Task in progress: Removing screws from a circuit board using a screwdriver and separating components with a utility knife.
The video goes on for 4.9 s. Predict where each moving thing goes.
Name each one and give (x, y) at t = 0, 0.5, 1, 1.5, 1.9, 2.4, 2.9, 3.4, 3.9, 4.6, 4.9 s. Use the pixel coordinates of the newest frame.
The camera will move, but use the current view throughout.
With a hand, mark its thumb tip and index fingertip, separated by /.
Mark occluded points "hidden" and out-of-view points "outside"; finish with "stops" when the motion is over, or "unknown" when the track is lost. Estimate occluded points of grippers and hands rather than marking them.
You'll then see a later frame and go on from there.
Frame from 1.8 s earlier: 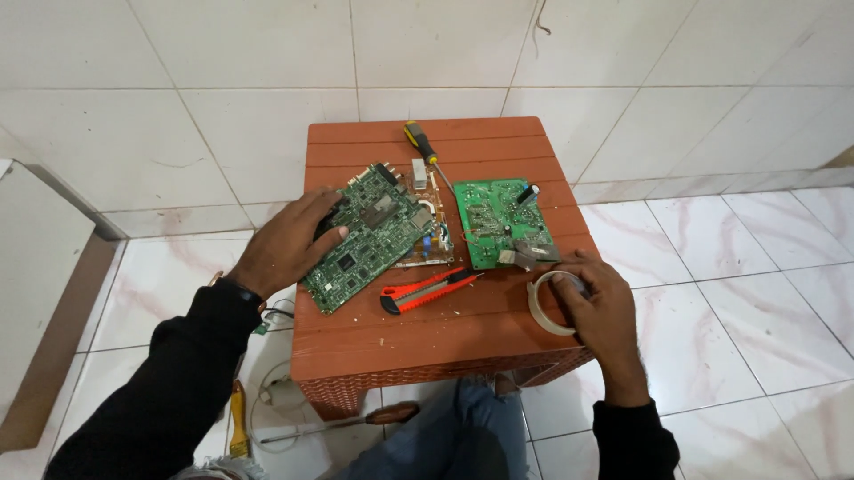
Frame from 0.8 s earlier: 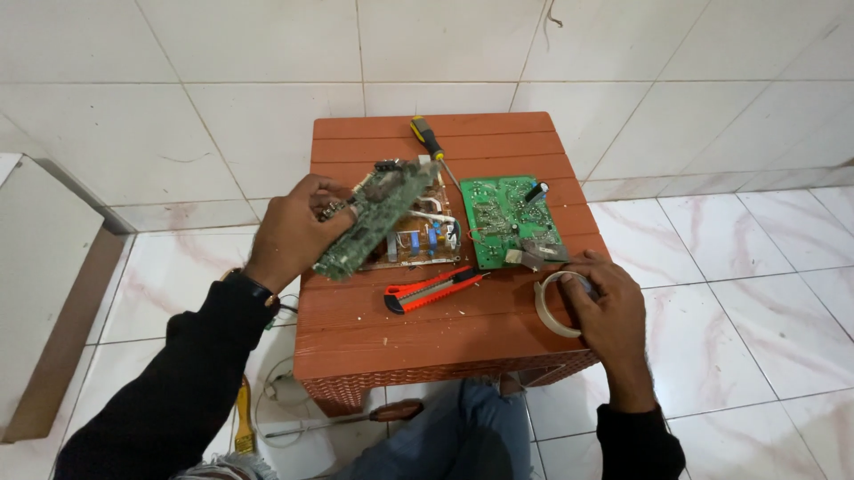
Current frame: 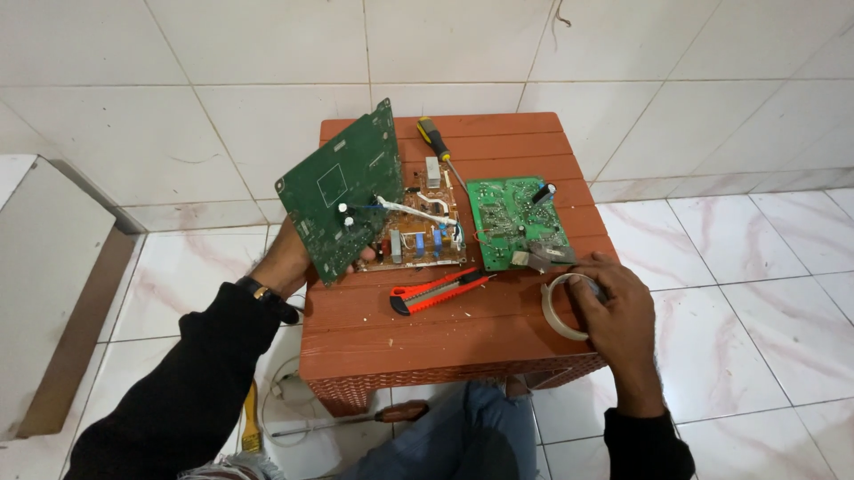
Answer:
large dark green circuit board: (342, 189) (350, 196) (359, 199) (367, 191) (433, 155) (478, 159) (480, 173) (465, 172) stops
red and black utility knife: (439, 289) (439, 289) (439, 289) (439, 289) (439, 289) (439, 289) (439, 289) (439, 289) (439, 289) (485, 308) (512, 307)
left hand: (349, 205)/(359, 211) (353, 211)/(360, 217) (359, 216)/(365, 228) (366, 204)/(370, 220) (411, 152)/(397, 194) (464, 150)/(434, 177) (457, 170)/(437, 193) (400, 272)/(401, 264) (390, 263)/(398, 261) (385, 256)/(394, 242) (380, 264)/(392, 236)
right hand: (571, 280)/(570, 276) (572, 279)/(571, 275) (573, 281)/(571, 276) (574, 280)/(572, 276) (573, 279)/(570, 276) (572, 281)/(572, 277) (580, 274)/(578, 272) (582, 277)/(580, 271) (460, 309)/(458, 273) (500, 322)/(481, 287) (517, 317)/(502, 305)

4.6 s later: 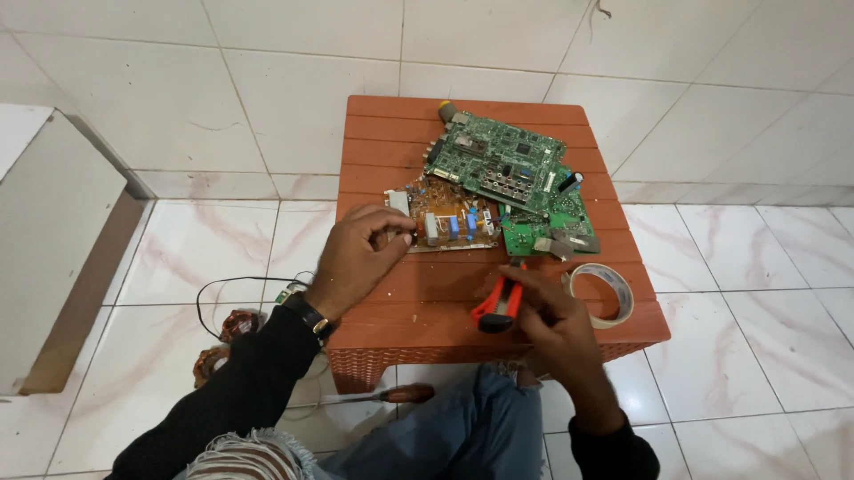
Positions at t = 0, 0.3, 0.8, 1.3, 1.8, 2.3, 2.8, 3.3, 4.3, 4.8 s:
large dark green circuit board: (495, 160) (495, 160) (495, 160) (495, 160) (495, 160) (495, 160) (495, 160) (487, 154) (467, 160) (467, 160)
brown circuit board with blue capacitors: (444, 213) (444, 213) (436, 216) (429, 209) (434, 214) (435, 215) (447, 214) (458, 185) (430, 205) (432, 209)
red and black utility knife: (502, 299) (529, 300) (519, 294) (511, 292) (515, 298) (514, 299) (519, 299) (534, 303) stops
left hand: (406, 241)/(416, 227) (399, 248)/(413, 221) (406, 237)/(411, 222) (432, 260)/(431, 253) (387, 247)/(389, 212) (399, 217)/(405, 179) (421, 211)/(415, 184) (397, 174)/(395, 179) (366, 200)/(390, 219) (356, 201)/(387, 214)
right hand: (515, 313)/(499, 278) (533, 310)/(518, 297) (516, 314)/(513, 297) (512, 310)/(506, 296) (513, 315)/(507, 301) (513, 316)/(504, 303) (518, 320)/(513, 305) (533, 323)/(530, 309) stops

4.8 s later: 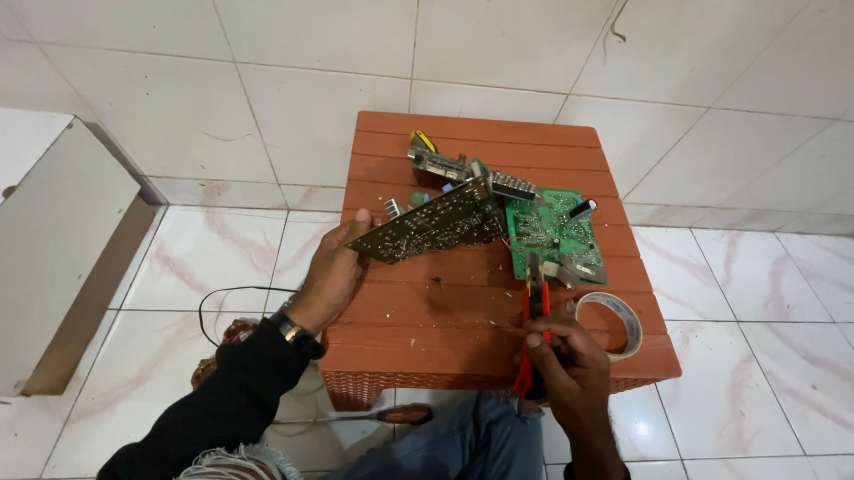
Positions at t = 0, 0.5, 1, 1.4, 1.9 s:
red and black utility knife: (534, 324) (531, 324) (537, 318) (536, 324) (512, 257)
left hand: (360, 215)/(391, 230) (322, 215)/(388, 234) (394, 255)/(391, 203) (397, 253)/(404, 229) (388, 262)/(392, 237)
right hand: (532, 343)/(529, 330) (528, 343)/(523, 334) (536, 341)/(534, 327) (534, 339)/(554, 279) (506, 256)/(520, 222)

